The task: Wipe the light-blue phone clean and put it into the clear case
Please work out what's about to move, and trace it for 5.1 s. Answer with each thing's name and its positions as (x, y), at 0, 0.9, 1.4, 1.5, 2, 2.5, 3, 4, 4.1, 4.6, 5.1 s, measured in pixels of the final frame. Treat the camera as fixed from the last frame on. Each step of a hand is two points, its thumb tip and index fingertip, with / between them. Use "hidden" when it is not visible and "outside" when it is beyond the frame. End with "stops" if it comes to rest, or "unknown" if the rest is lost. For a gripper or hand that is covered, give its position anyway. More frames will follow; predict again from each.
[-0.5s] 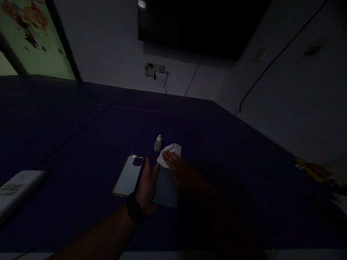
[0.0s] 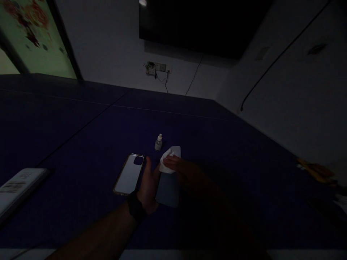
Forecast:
light-blue phone: (169, 181) (168, 177) (162, 169) (163, 170) (165, 173) (166, 174) (168, 176) (169, 179) (169, 178) (166, 178) (168, 180)
white cleaning wipe: (170, 159) (167, 159) (177, 159) (177, 155) (180, 157) (159, 181) (180, 157) (172, 156) (176, 153) (168, 155) (169, 158)
left hand: (152, 156)/(173, 157) (150, 156)/(174, 157) (148, 153)/(165, 150) (153, 154)/(169, 153) (158, 157)/(174, 160) unknown
right hand: (173, 173)/(159, 162) (173, 180)/(155, 170) (181, 177)/(166, 163) (182, 170)/(169, 154) (184, 175)/(168, 162) (164, 201)/(146, 192) (182, 162)/(174, 149) (171, 170)/(158, 159) (172, 171)/(161, 159) (167, 172)/(156, 161) (170, 172)/(157, 162)

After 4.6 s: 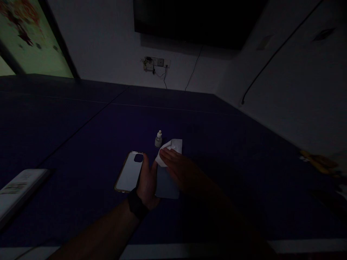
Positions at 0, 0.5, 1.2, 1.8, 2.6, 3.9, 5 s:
light-blue phone: (168, 174) (169, 177) (169, 178) (160, 166) (166, 174) (171, 178) (159, 167)
white cleaning wipe: (169, 152) (170, 154) (167, 156) (173, 176) (167, 158) (178, 152) (188, 162)
left hand: (149, 153)/(168, 152) (151, 154)/(171, 154) (148, 155)/(174, 156) (139, 151)/(163, 146) (147, 153)/(168, 151) (153, 154)/(173, 153) (146, 150)/(162, 148)
right hand: (168, 169)/(157, 157) (171, 169)/(158, 159) (168, 172)/(153, 164) (182, 192)/(165, 191) (168, 178)/(154, 168) (174, 168)/(165, 153) (189, 151)/(187, 145)

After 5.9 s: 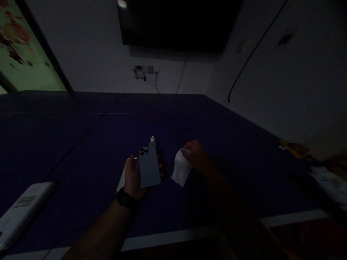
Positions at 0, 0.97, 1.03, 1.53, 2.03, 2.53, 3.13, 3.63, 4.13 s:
light-blue phone: (149, 166) (138, 161) (138, 161) (142, 164) (158, 174) (161, 176) (162, 179) stops
white cleaning wipe: (182, 167) (172, 144) stops
clear phone case with patterned back: (124, 176) (124, 176) (124, 176) (124, 176) (124, 176) (124, 176) (132, 167) (141, 173) (163, 181)
left hand: (136, 153)/(152, 151) (137, 153)/(151, 150) (136, 153)/(151, 150) (141, 155)/(157, 154) (159, 167)/(161, 167) (158, 172)/(154, 177) (143, 166)/(134, 166) (148, 168)/(149, 168) (162, 179)/(166, 181)
right hand: (182, 152)/(182, 153) (173, 139)/(173, 140) (171, 141)/(172, 140) (175, 145)/(172, 147) (162, 166)/(164, 172) (163, 169)/(166, 170) (165, 168)/(168, 167) (168, 162)/(168, 164) (163, 163)/(162, 163)

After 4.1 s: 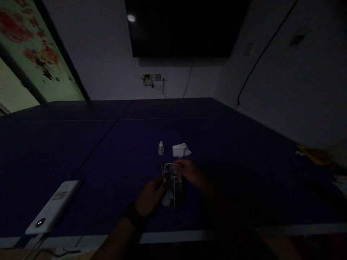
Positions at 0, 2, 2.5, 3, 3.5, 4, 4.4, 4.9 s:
light-blue phone: (172, 185) (169, 176) (169, 173) (171, 175) (164, 175) (166, 181) (162, 179) (164, 179)
clear phone case with patterned back: (172, 184) (169, 176) (169, 173) (171, 175) (164, 176) (166, 181) (161, 179) (164, 178)
left hand: (171, 182)/(174, 184) (160, 171)/(164, 166) (161, 176)/(163, 172) (165, 178)/(169, 174) (155, 179)/(152, 173) (163, 190)/(157, 177) (162, 186)/(161, 178) (168, 185)/(167, 181)
right hand: (171, 167)/(170, 167) (170, 160)/(170, 157) (164, 174)/(163, 166) (164, 171)/(166, 174) (185, 169)/(186, 169) (184, 181)/(184, 179) (171, 186)/(168, 177) (170, 182)/(167, 179)

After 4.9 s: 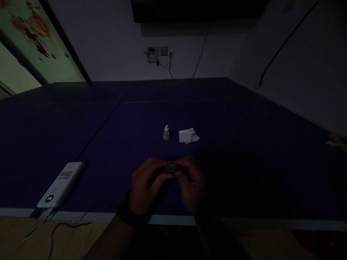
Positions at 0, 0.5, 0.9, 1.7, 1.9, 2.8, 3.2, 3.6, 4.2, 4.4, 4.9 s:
light-blue phone: (171, 168) (172, 169) (173, 168) (170, 171) (176, 169) (171, 166) (169, 165) (174, 165) (170, 160) (168, 160) (165, 161)
clear phone case with patterned back: (171, 168) (172, 169) (173, 168) (170, 171) (176, 169) (171, 166) (169, 165) (174, 165) (170, 161) (168, 161) (165, 161)
left hand: (174, 173)/(173, 168) (176, 174)/(175, 170) (179, 175)/(177, 167) (175, 175)/(169, 166) (170, 174)/(169, 169) (158, 168)/(157, 166) (156, 169)/(156, 166) (163, 168)/(165, 168) (150, 163)/(150, 160) (148, 159)/(150, 156) (161, 164)/(159, 155)
right hand: (176, 169)/(173, 166) (178, 169)/(174, 170) (180, 168)/(175, 168) (181, 168)/(177, 168) (192, 168)/(186, 167) (173, 172)/(182, 158) (181, 164)/(180, 165) (188, 159)/(183, 158) (193, 158)/(195, 159) (187, 159)/(188, 156) (167, 158)/(165, 159)

